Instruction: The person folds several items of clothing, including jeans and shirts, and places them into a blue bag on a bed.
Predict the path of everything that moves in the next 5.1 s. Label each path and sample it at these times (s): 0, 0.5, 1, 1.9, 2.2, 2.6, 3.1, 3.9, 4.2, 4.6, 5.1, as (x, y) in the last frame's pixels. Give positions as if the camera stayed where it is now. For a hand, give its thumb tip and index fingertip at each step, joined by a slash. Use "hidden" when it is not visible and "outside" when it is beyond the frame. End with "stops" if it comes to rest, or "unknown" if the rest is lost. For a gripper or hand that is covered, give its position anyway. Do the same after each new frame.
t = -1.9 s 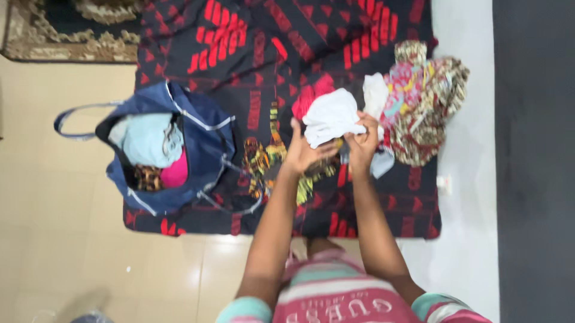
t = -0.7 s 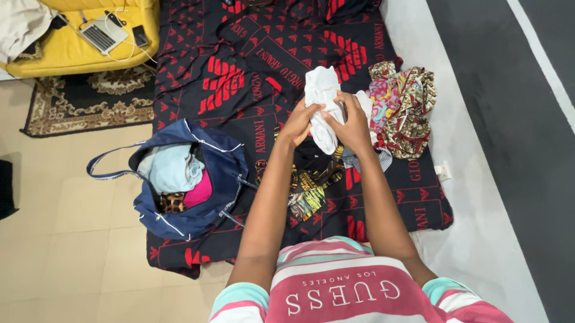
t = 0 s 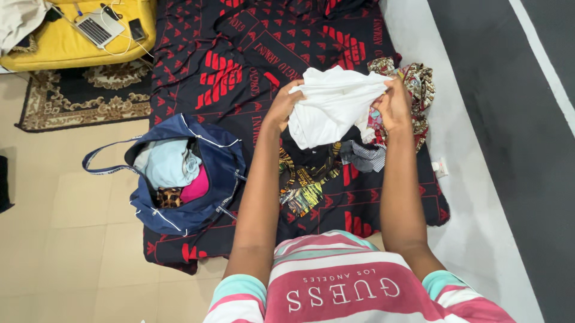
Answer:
white shirt: (332, 105) (306, 84) (299, 98) (307, 63) (252, 103) (306, 106) (338, 113) (332, 76) (328, 40) (335, 59) (340, 77)
left hand: (305, 98)/(310, 84) (283, 34)/(283, 21) unknown
right hand: (388, 81)/(384, 78) (363, 90)/(370, 91) (308, 91)/(316, 78) (335, 42)/(348, 36) (298, 142)/(293, 121) (338, 84)/(339, 75) (382, 65)/(381, 69) (378, 44)/(403, 22) (325, 41)/(342, 17) (352, 77)/(364, 34) (358, 61)/(338, 55)

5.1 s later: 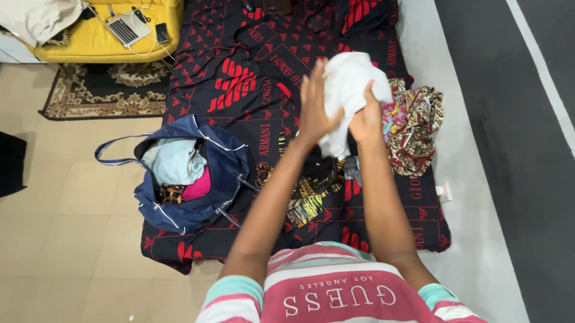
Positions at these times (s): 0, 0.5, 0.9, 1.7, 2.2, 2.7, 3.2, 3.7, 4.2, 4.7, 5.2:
white shirt: (350, 94) (356, 84) (306, 104) (235, 173) (188, 171) (216, 163) (223, 163) (225, 163) hidden hidden hidden
blue bag: (190, 174) (190, 174) (190, 174) (190, 174) (182, 160) (184, 163) (182, 165) (190, 161) (195, 164) stops
left hand: (345, 104)/(324, 65) (318, 98)/(325, 89) (294, 100)/(301, 89) (204, 175)/(216, 164) (185, 172)/(172, 168) (210, 161)/(202, 154) (221, 155)/(222, 154) (233, 170)/(233, 159) (229, 159)/(212, 152) (316, 164)/(307, 146) (312, 183)/(306, 172)
right hand: (370, 81)/(352, 73) (367, 101)/(363, 86) (332, 99)/(349, 82) (236, 156)/(231, 154) (210, 158)/(219, 154) (234, 156)/(235, 152) (232, 158)/(233, 154) (231, 159)/(232, 152) (299, 170)/(302, 172) (357, 141)/(360, 142) (368, 143)/(374, 139)

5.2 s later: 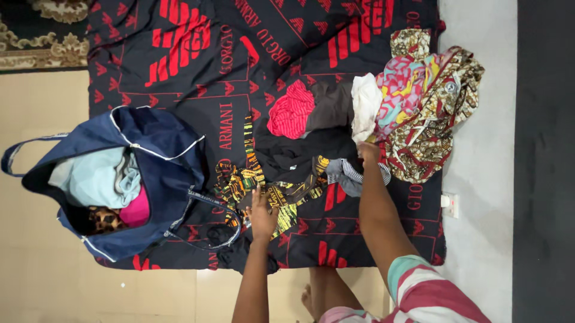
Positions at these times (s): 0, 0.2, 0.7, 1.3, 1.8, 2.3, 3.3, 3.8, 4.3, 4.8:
white frilled shorts: (365, 107) (366, 117) (280, 175) (267, 195) (291, 277) (300, 269) (290, 253) (298, 239) (290, 273) (267, 315)
left hand: (277, 209)/(268, 193) (273, 213)/(266, 199) (244, 185)/(262, 182) (254, 215)/(255, 196) (243, 295)/(246, 281) (203, 292)/(191, 290) outside (200, 231)/(203, 229) (267, 251)/(271, 235) outside
right hand: (359, 139)/(368, 131) (365, 135)/(373, 128) (316, 193)/(320, 179) (341, 243)/(349, 222) (298, 288)/(284, 259) outside (450, 248)/(468, 249) (377, 210)/(383, 203) (268, 322)/(270, 298) outside/(308, 275)

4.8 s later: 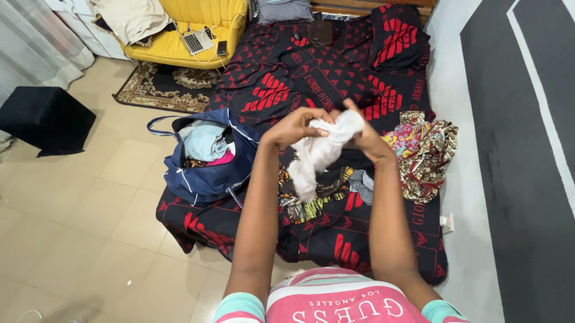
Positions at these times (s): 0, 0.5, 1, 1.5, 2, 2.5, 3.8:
white frilled shorts: (319, 151) (324, 151) (357, 119) (315, 122) (319, 141) (320, 148) (211, 152)
blue bag: (212, 156) (212, 156) (212, 156) (212, 156) (212, 156) (212, 156) (212, 141)
left hand: (325, 133)/(331, 123) (313, 100)/(310, 91) (348, 165)/(319, 117) (287, 121)/(293, 113) (311, 117)/(318, 112) (288, 143)/(287, 136) (195, 158)/(183, 158)
right hand: (346, 136)/(346, 109) (343, 138)/(329, 129) (381, 108)/(363, 97) (346, 123)/(338, 117) (324, 133)/(327, 109) (326, 138)/(316, 136) (209, 152)/(216, 151)

